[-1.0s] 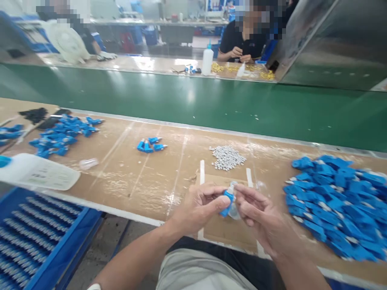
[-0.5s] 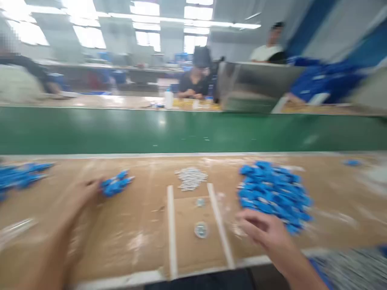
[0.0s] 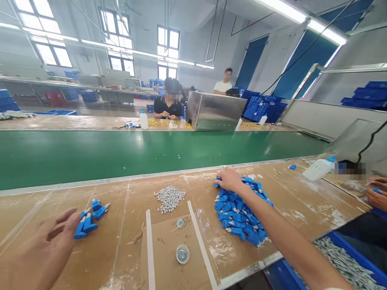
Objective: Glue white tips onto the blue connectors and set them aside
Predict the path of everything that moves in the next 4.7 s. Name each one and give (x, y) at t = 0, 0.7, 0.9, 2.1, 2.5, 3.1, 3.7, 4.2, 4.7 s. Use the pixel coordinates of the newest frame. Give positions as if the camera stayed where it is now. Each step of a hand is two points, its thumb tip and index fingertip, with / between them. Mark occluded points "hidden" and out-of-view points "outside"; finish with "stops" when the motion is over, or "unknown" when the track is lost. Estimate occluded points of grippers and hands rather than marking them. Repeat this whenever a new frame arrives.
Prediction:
blue connector with white tip: (218, 182) (198, 227) (193, 229) (162, 248) (165, 248) (184, 257) (183, 258) (182, 260) (176, 261)
thin wooden glue stick: hidden hidden hidden (188, 258) (194, 255) (188, 245) (187, 245) (185, 246) (193, 243)
right hand: (214, 177)/(214, 173) (202, 220)/(201, 215) (206, 212)/(202, 218) (188, 257)/(187, 262) (198, 248)/(200, 255) (198, 242)/(195, 241) (193, 243)/(191, 243) (191, 246)/(189, 247) (199, 241)/(198, 242)

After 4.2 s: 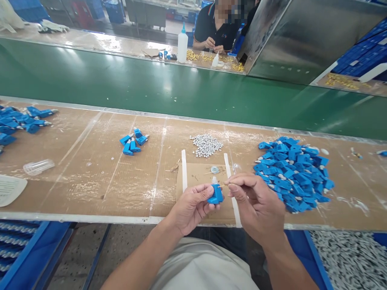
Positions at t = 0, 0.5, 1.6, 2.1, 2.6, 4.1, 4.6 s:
blue connector with white tip: (216, 193) (208, 192) (190, 194) (191, 197) (193, 184) (214, 190) (215, 193)
thin wooden glue stick: (225, 184) (234, 185) hidden hidden hidden hidden hidden
small white tip: hidden hidden hidden (189, 151) (211, 164) (221, 185) hidden
left hand: (214, 188)/(220, 191) (206, 188)/(211, 190) (187, 188)/(194, 188) (187, 189)/(193, 191) (191, 178)/(198, 177) (214, 183)/(220, 182) (217, 186)/(223, 191)
right hand: (232, 187)/(230, 187) (241, 185)/(240, 186) (194, 151)/(195, 155) (190, 153)/(190, 156) (215, 162)/(210, 161) (221, 185)/(223, 184) (223, 189)/(218, 179)

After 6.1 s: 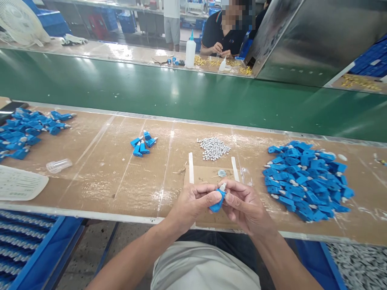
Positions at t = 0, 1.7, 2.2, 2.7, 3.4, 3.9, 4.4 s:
blue connector with white tip: hidden hidden hidden (221, 172) (199, 183) (199, 195) (189, 184)
left hand: (222, 194)/(226, 206) (192, 177)/(192, 175) unknown

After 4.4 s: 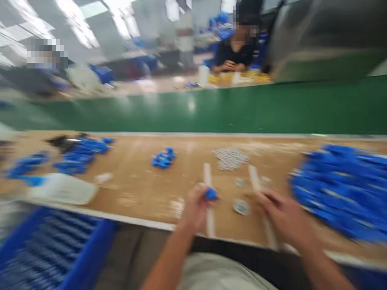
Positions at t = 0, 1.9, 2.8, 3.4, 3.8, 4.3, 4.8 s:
blue connector with white tip: (210, 194) (225, 197) (248, 208) (248, 208) (243, 208) (220, 198) (215, 200)
left hand: (213, 189)/(213, 196) (225, 196)/(230, 198) (246, 200)/(256, 208) (246, 201)/(256, 208) (241, 203)/(251, 206) (218, 197)/(225, 197) (213, 194)/(219, 196)

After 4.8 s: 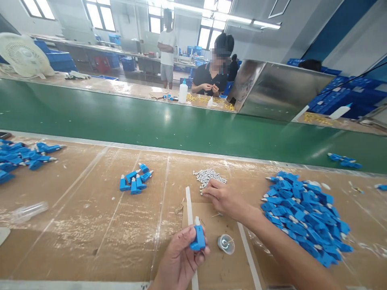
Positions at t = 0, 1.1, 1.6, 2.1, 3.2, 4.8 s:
blue connector with white tip: (198, 237) (210, 236) (212, 232) (227, 254) (234, 247) (217, 265)
small white tip: (202, 192) (235, 239) hidden hidden (239, 240) hidden
left hand: (196, 230)/(202, 230) (207, 228)/(214, 229) (208, 221)/(212, 217) (220, 225)/(223, 223) (236, 240)/(239, 247) (208, 243)/(209, 248)
right hand: (210, 192)/(204, 197) (236, 236)/(233, 235) (260, 224)/(248, 236) unknown

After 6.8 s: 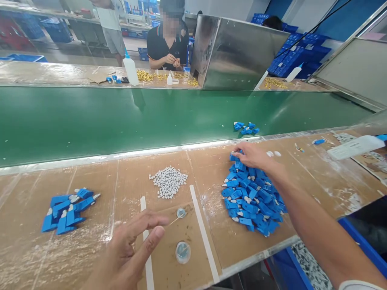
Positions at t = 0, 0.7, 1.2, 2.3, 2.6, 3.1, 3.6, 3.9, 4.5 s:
blue connector with white tip: (236, 155) (207, 218) (154, 265) outside outside outside (146, 284) (138, 284) (125, 280)
thin wooden glue stick: hidden hidden (191, 252) (190, 266) (182, 269) (179, 269) (186, 255) hidden hidden
left hand: (163, 232)/(172, 218) (210, 216)/(210, 200) (161, 249)/(163, 248) (173, 263)/(183, 266) (175, 264)/(186, 271) (175, 266)/(186, 271) (155, 265)/(163, 260) (149, 265)/(156, 260) (145, 262)/(154, 264)
right hand: (234, 154)/(233, 155) (215, 211)/(211, 212) (194, 250)/(196, 249) (204, 254)/(201, 258) (196, 261)/(191, 268) (192, 267)/(185, 275) (197, 254)/(192, 249) (181, 217)/(177, 218) (166, 199)/(165, 204)

